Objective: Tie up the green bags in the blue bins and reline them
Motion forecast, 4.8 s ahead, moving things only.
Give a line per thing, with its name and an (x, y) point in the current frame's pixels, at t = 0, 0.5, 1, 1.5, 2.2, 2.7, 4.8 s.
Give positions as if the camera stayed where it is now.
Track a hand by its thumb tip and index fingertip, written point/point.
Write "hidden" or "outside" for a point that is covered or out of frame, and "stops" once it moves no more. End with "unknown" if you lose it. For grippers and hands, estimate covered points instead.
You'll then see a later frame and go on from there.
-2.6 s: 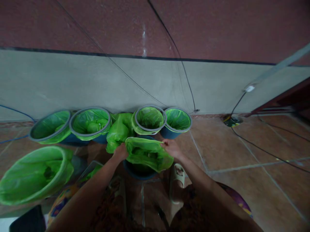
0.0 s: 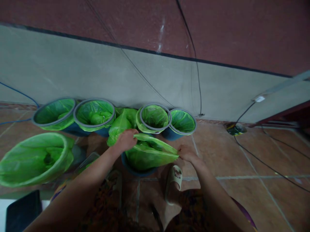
filled green drawstring bag: (148, 153) (145, 154) (146, 153) (142, 150) (142, 155) (144, 153) (145, 154)
left hand: (133, 139)/(136, 134) (140, 151)/(144, 148) (145, 146)/(146, 147) (141, 111)/(146, 116) (151, 132)/(153, 128) (148, 133)/(151, 135) (151, 135)/(151, 137)
right hand: (179, 155)/(180, 157) (152, 143)/(152, 138) (153, 138)/(151, 138) (163, 119)/(163, 122) (149, 133)/(150, 136) (161, 126)/(162, 125) (154, 133)/(152, 135)

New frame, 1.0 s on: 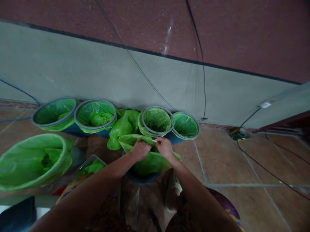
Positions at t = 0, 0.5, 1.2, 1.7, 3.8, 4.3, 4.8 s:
left hand: (147, 150)/(148, 152) (145, 116)/(150, 121) (155, 138)/(157, 133) (151, 138)/(154, 140) (154, 140)/(154, 143) (146, 135)/(145, 141) (156, 138)/(154, 141)
right hand: (155, 143)/(154, 143) (169, 125)/(169, 128) (153, 139)/(154, 142) (166, 131)/(166, 130) (157, 139)/(156, 140) (162, 142)/(162, 147) (158, 138)/(161, 147)

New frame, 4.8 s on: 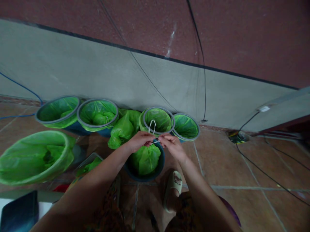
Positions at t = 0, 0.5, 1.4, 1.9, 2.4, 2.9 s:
left hand: (157, 137)/(155, 141) (156, 142)/(154, 141) (156, 140)/(154, 145) (155, 145)/(155, 144) (153, 143)/(158, 142) (155, 140)/(158, 135)
right hand: (159, 138)/(162, 146) (156, 138)/(156, 145) (155, 144)/(154, 147) (162, 151)/(162, 155) (154, 144)/(152, 143) (156, 142)/(155, 144)

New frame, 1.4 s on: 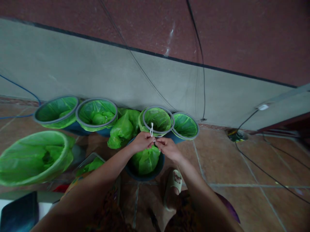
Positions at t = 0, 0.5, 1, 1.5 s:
left hand: (156, 139)/(154, 144) (155, 145)/(155, 143) (153, 142)/(157, 142) (155, 139)/(158, 134)
right hand: (154, 143)/(154, 146) (162, 150)/(162, 154) (154, 143)/(152, 142) (156, 141)/(155, 143)

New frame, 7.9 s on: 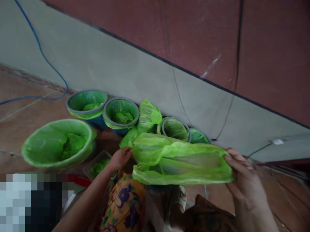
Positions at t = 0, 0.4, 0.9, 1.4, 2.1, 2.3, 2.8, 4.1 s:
empty green bin liner: (180, 161) (212, 179) (211, 172) (212, 167) (222, 188) (230, 182) (205, 162) (208, 148)
left hand: (132, 154)/(132, 154) (185, 158)/(182, 147) (199, 153)/(198, 151) (197, 150)/(200, 153) (188, 156)/(193, 151) (180, 151)/(183, 149) unknown
right hand: (224, 156)/(227, 151) (259, 176)/(254, 167) (238, 176)/(232, 165) (229, 173)/(236, 160) (247, 171)/(238, 160) (269, 176)/(261, 166) (275, 186)/(266, 180) (231, 196)/(225, 198)

